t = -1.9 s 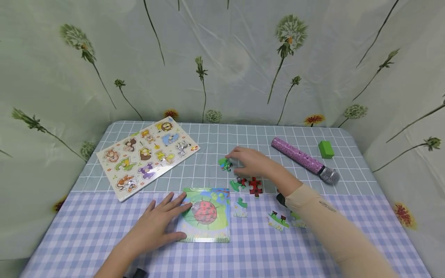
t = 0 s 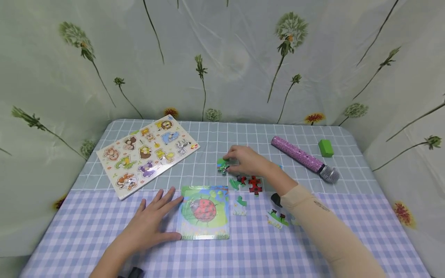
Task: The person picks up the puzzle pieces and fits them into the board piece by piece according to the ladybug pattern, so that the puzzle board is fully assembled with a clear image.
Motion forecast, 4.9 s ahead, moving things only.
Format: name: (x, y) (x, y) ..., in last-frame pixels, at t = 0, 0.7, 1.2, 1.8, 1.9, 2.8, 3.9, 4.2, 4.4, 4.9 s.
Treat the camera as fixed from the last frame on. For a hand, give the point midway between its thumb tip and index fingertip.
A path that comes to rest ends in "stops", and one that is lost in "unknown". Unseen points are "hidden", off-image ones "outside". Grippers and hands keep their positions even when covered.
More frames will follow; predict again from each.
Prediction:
green puzzle piece with ladybug head: (223, 166) (204, 191) (197, 197) (194, 198) (194, 198) (190, 196) stops
right hand: (223, 166) (203, 192) (196, 198) (194, 200) (193, 201) (190, 201) (192, 202) (191, 202) (191, 202) (199, 190)

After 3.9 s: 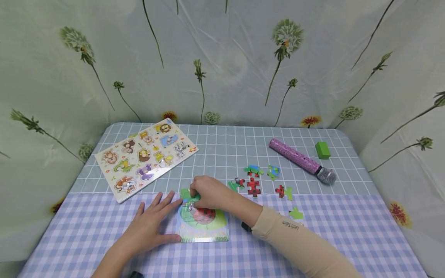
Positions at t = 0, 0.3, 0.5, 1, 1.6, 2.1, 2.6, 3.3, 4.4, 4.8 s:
right hand: (191, 204) (191, 204) (190, 204) (198, 192) (220, 177) (237, 166) (249, 168) (252, 170) stops

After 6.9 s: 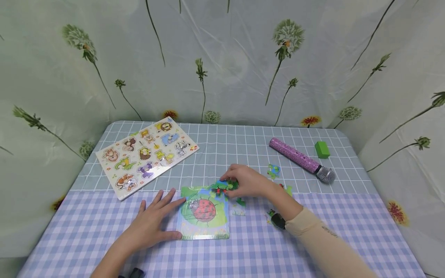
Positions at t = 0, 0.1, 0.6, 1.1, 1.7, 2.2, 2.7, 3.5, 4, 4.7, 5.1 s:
blue, green and red edge puzzle piece: (221, 187) (218, 189) (208, 196) (206, 196) stops
right hand: (221, 189) (218, 191) (206, 199) (203, 200) (201, 200) (201, 200) (201, 201) (202, 202) (202, 202) (226, 184) (245, 175)

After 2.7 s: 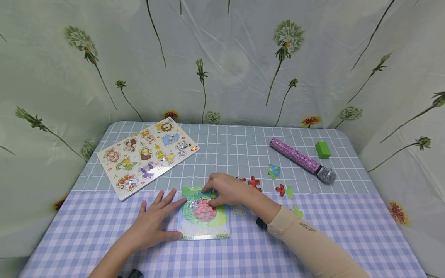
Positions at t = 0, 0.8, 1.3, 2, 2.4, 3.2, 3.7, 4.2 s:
right hand: (201, 201) (203, 202) (203, 203) (227, 184) (245, 175) (264, 172) (272, 172) (274, 173)

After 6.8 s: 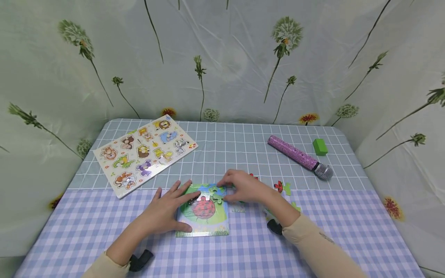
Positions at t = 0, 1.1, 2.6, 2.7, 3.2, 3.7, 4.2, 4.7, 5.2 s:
right hand: (218, 194) (215, 196) (214, 195) (215, 194) (229, 182) (239, 178) (237, 181) stops

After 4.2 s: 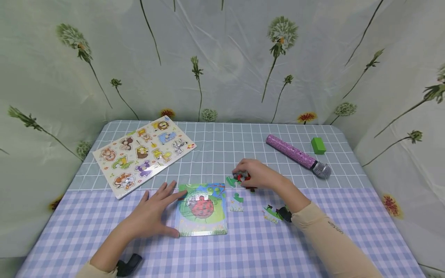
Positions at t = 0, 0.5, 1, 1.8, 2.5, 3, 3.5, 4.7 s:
green puzzle piece with red and black tab: (234, 180) (234, 180) (234, 180) (235, 178) (232, 179) (220, 188) (210, 196) (192, 203)
right hand: (235, 180) (234, 180) (233, 180) (234, 180) (230, 181) (218, 190) (207, 199) (189, 207)

